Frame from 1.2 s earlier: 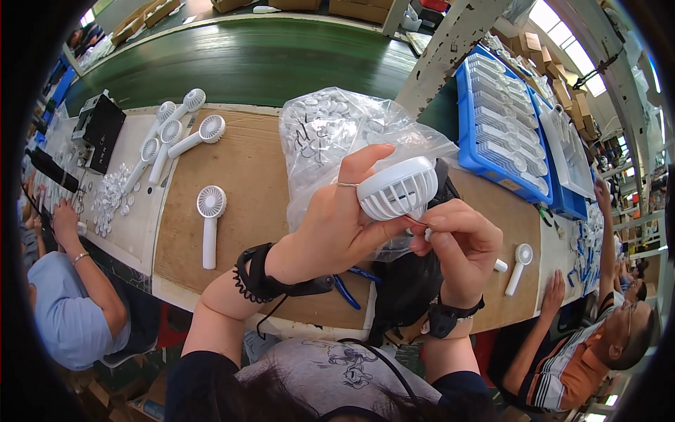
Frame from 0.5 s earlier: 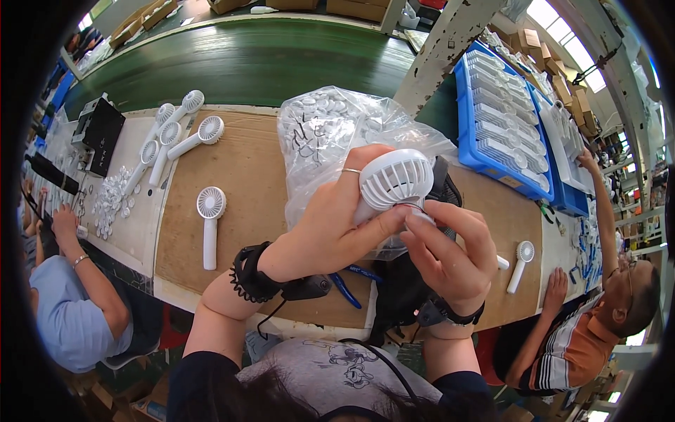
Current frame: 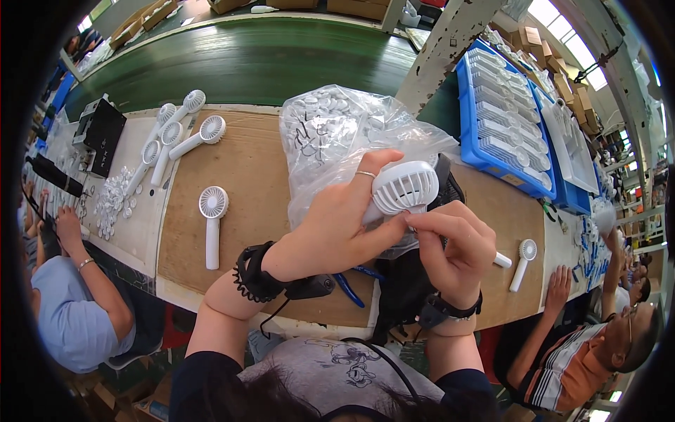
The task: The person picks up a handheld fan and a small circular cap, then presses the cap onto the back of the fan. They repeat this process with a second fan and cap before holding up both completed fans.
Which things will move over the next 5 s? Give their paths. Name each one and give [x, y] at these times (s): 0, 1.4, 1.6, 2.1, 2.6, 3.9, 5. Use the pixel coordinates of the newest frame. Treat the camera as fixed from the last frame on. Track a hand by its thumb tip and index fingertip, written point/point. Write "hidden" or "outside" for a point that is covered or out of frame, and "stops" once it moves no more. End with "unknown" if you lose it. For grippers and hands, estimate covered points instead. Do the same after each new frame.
white handheld fan: [402, 190] [405, 193] [407, 197] [402, 190] [404, 188] [407, 200] [405, 207]
small round white cap: [415, 223] [423, 246] [421, 246] [418, 236] [403, 233] [416, 226] [411, 233]
left hand: [402, 221]/[395, 157] [411, 227]/[395, 150] [412, 227]/[398, 153] [406, 219]/[393, 148] [400, 217]/[391, 150] [413, 238]/[405, 166] [406, 243]/[403, 190]
right hand: [419, 232]/[421, 218] [413, 246]/[431, 235] [414, 239]/[429, 227] [414, 234]/[422, 228] [406, 230]/[411, 226] [425, 232]/[436, 222] [412, 237]/[435, 228]

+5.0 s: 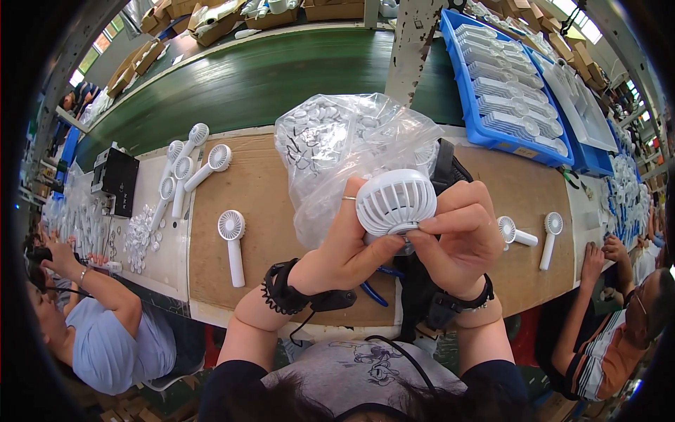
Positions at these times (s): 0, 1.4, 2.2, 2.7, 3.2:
white handheld fan: [394, 204] [393, 190] [391, 188] [392, 207] [393, 209]
small round white cap: [404, 229] [406, 202] [412, 207] [425, 242] [429, 243]
left hand: [401, 240]/[391, 186] [394, 213]/[391, 177] [393, 221]/[391, 174] [395, 247]/[386, 177] [397, 252]/[384, 179]
right hand: [407, 232]/[427, 220] [410, 208]/[411, 155] [417, 213]/[422, 195] [422, 243]/[437, 237] [424, 252]/[442, 246]

